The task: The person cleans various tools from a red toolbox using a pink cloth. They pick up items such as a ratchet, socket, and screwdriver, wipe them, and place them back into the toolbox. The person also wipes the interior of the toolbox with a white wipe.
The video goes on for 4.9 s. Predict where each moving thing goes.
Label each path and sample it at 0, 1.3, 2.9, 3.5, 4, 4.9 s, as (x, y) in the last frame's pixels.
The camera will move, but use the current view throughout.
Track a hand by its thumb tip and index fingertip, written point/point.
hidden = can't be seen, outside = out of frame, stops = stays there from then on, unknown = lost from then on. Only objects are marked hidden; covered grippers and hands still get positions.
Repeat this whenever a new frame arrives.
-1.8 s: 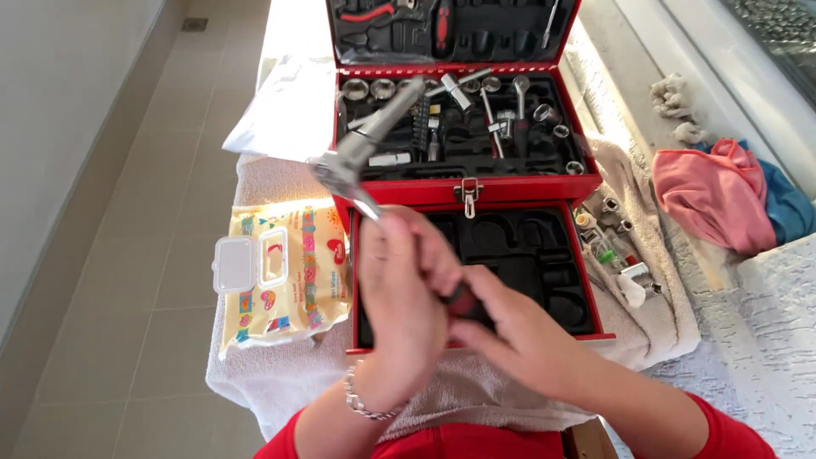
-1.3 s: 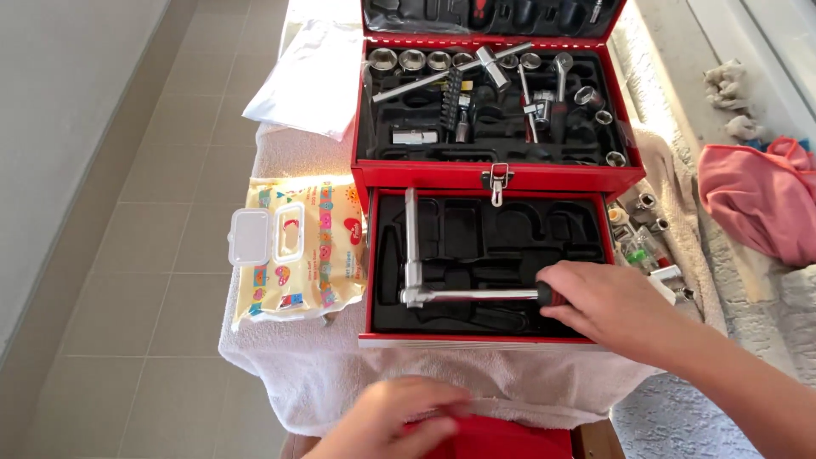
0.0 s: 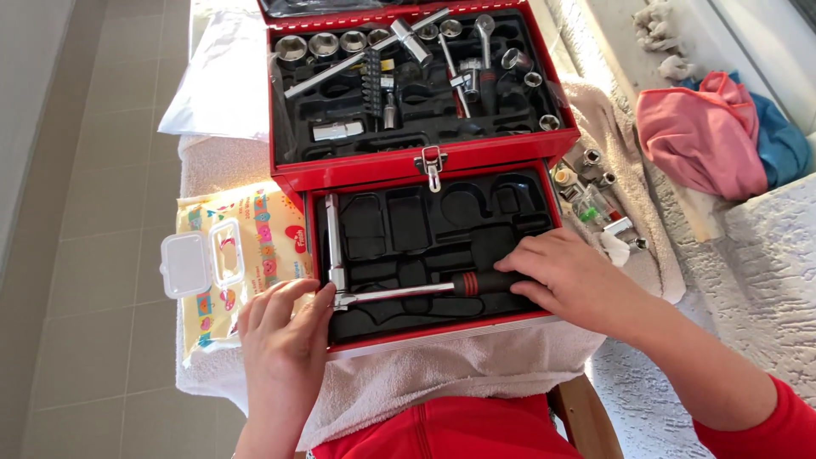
sliding T-handle wrench with socket: (367, 52) (360, 54) (358, 90) (380, 250) (472, 200) (459, 259)
left hand: (328, 305)/(335, 289) (348, 320)/(339, 298) (240, 279)/(195, 215) (385, 182)/(407, 182) (445, 206)/(436, 197) (410, 272)/(409, 268)
right hand: (514, 290)/(500, 270) (411, 64)/(400, 48) (404, 14)/(375, 23) (384, 254)/(358, 145) (515, 206)/(523, 196) (515, 256)/(520, 250)

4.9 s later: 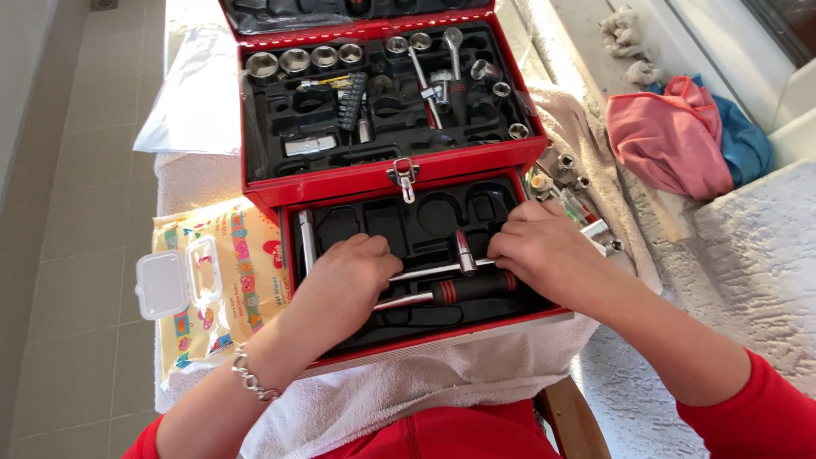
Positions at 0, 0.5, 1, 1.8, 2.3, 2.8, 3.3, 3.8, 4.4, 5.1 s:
red toolbox drawer: (423, 265) (423, 265) (423, 265) (420, 262) (405, 214) (407, 212) (403, 200) (401, 194) (403, 203) (420, 256)
left hand: (388, 283)/(386, 280) (306, 285)/(303, 265) (318, 318)/(315, 307) (312, 368)/(277, 335) (310, 259)/(277, 263) (308, 260)/(281, 264) (301, 230)/(276, 235) (302, 218)/(276, 226) (294, 222)/(300, 243) (309, 348)/(319, 376)
right hand: (492, 264)/(496, 257) (532, 220)/(518, 209) (506, 290)/(504, 279) (558, 321)/(557, 279) (513, 209)/(538, 200) (508, 215)/(534, 199) (495, 188)/(525, 175) (504, 180)/(528, 183) (490, 192)/(486, 205) (527, 302)/(518, 331)

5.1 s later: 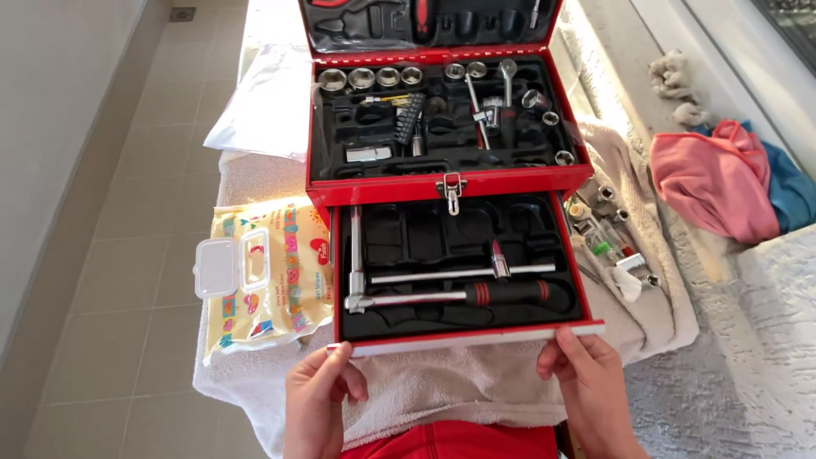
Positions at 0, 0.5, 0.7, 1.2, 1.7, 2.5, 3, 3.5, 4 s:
chrome socket: (621, 215) (621, 215) (621, 215) (621, 215) (621, 215) (621, 215) (621, 215) (617, 215) (584, 214)
right hand: (560, 327)/(548, 354) (575, 344)/(547, 369) (607, 350)/(588, 376) (579, 127)/(575, 110) (528, 111)/(529, 101) (674, 115)/(679, 104) (699, 257)/(700, 252) (617, 226)/(620, 206) (592, 221)/(588, 207)

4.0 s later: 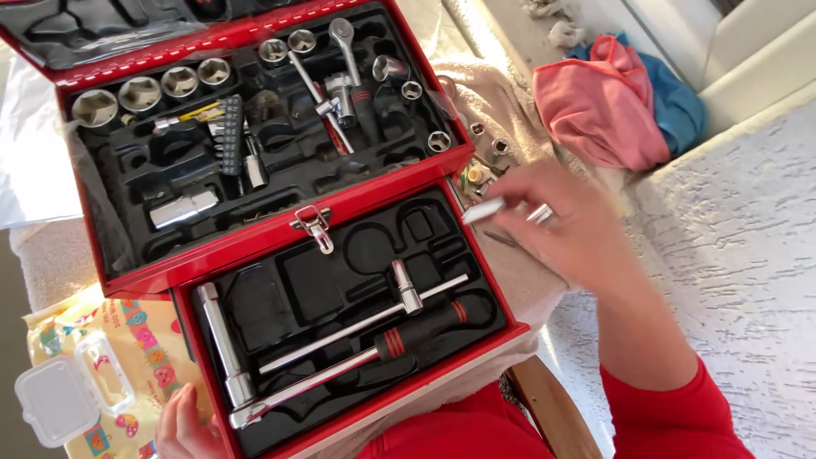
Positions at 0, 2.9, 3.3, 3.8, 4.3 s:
chrome socket: (483, 210) (436, 281) (436, 281) (499, 222) (544, 180)
small ratchet with socket: (357, 82) (378, 39) (389, 128) (313, 298) (304, 293)
left hand: (211, 404)/(187, 390) (245, 405)/(215, 385) (183, 423)/(171, 399) (301, 335)/(321, 310) (293, 325)/(317, 308)
right hand: (495, 213)/(487, 199) outside/(379, 8) (381, 75)/(377, 84) (436, 279)/(433, 250) (554, 175)/(552, 165)

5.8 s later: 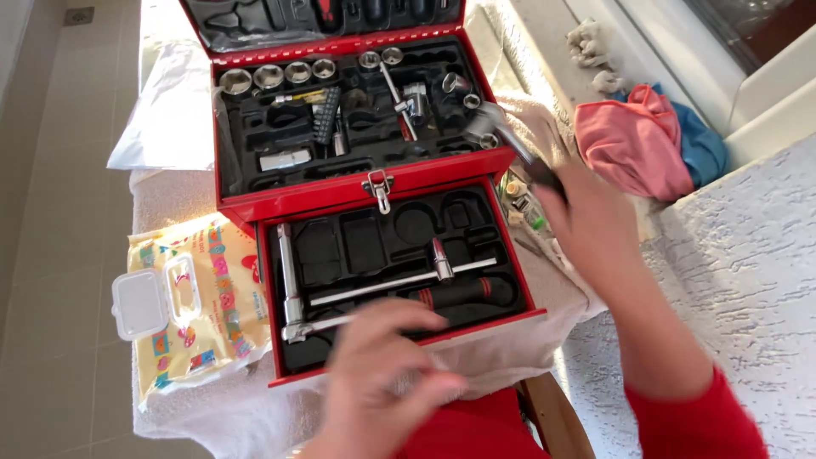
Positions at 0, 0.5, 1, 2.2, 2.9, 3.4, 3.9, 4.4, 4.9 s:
sliding T-handle wrench with socket: (404, 280) (404, 280) (404, 283) (404, 242) (323, 179) (299, 197) (373, 167) (419, 274) (436, 234)
small ratchet with socket: (523, 153) (430, 117) stops
pink cloth: (632, 144) (632, 144) (632, 144) (632, 144) (632, 144) (632, 132) (532, 177) (457, 145) (489, 117)
left hand: (464, 383)/(441, 373) (177, 355)/(162, 339) (137, 358)/(135, 351) (281, 339)/(293, 343) (367, 272)/(381, 256) (347, 292)/(364, 267) (382, 267)/(407, 258) (414, 305)/(436, 302) (405, 322)/(425, 319)
right hand: (538, 190)/(559, 193) (439, 213)/(469, 226) (476, 271)/(464, 255) (511, 254)/(500, 258) (533, 212)/(541, 175) (683, 109)/(711, 72) (662, 178)/(654, 152) (494, 86)/(465, 48) (473, 166)/(484, 188)

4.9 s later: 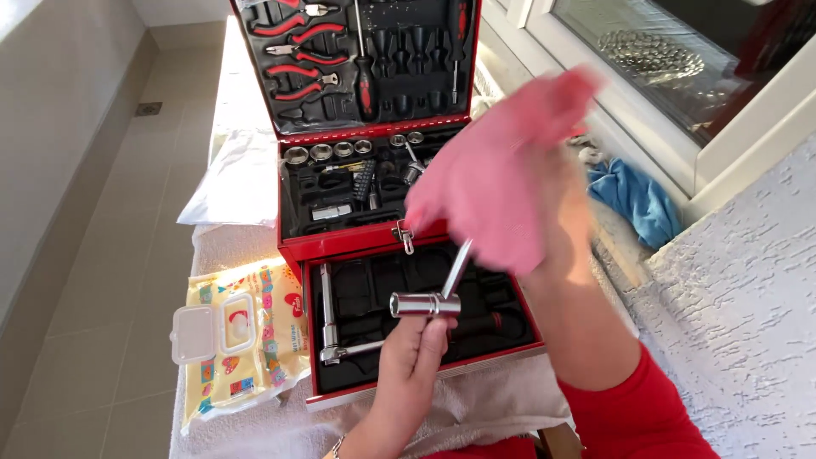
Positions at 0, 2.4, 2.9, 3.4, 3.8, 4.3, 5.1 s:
sliding T-handle wrench with socket: (458, 265) (455, 299) (480, 287) (474, 242) (429, 288) (399, 313) (414, 320)
pink cloth: (497, 179) hidden (329, 347) (278, 326) (185, 325) (210, 333) (229, 334)
right hand: (486, 219)/(496, 236) (487, 287)/(505, 270) (519, 286)/(536, 268) (523, 264)/(512, 267) (483, 284)/(474, 286) (448, 295)/(443, 290) (461, 311)/(458, 308)

